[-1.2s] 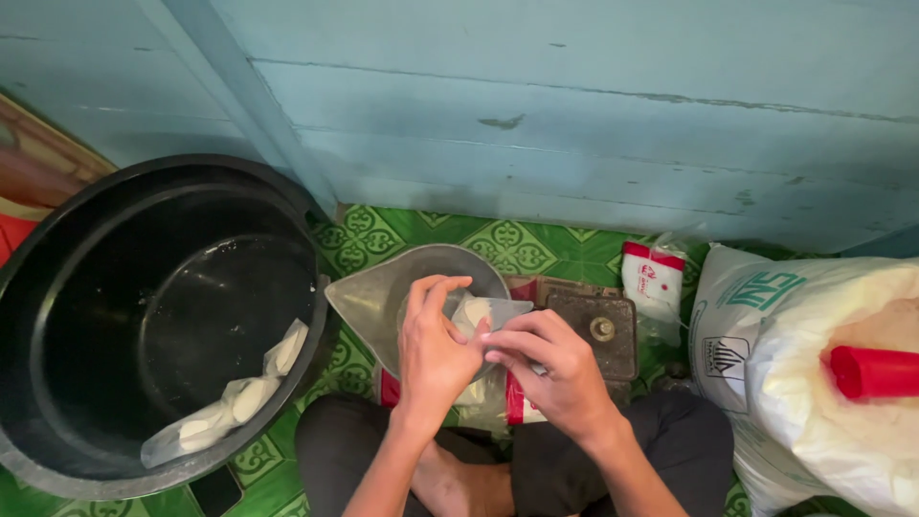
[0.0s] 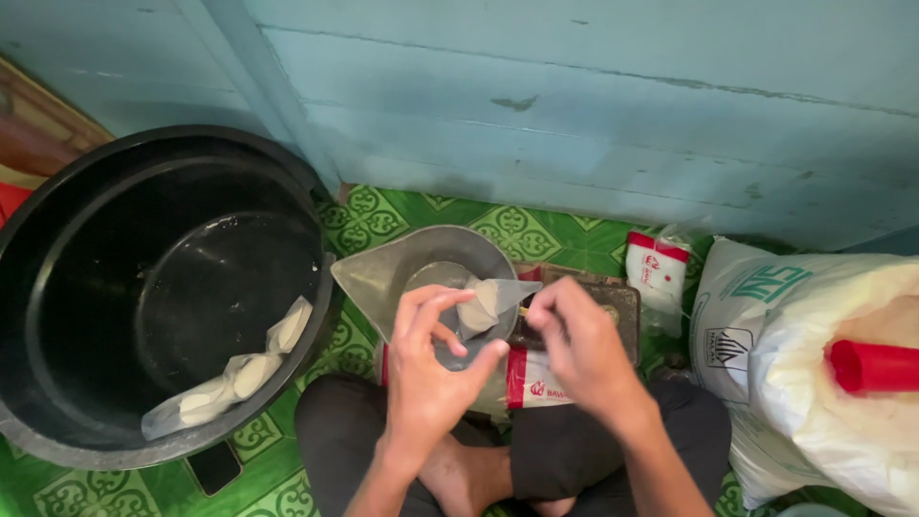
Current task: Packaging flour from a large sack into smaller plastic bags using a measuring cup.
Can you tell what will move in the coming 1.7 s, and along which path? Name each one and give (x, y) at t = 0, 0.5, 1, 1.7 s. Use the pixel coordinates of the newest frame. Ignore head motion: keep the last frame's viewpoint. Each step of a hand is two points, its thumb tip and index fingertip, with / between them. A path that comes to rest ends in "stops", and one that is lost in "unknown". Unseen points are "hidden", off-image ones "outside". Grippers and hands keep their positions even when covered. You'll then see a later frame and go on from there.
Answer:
left hand: (499, 354)/(472, 297) (499, 333)/(487, 305) (503, 328)/(499, 331) (481, 326)/(482, 314)
right hand: (540, 323)/(535, 318) (519, 282)/(521, 282) (507, 296)/(516, 294) (523, 322)/(520, 310)

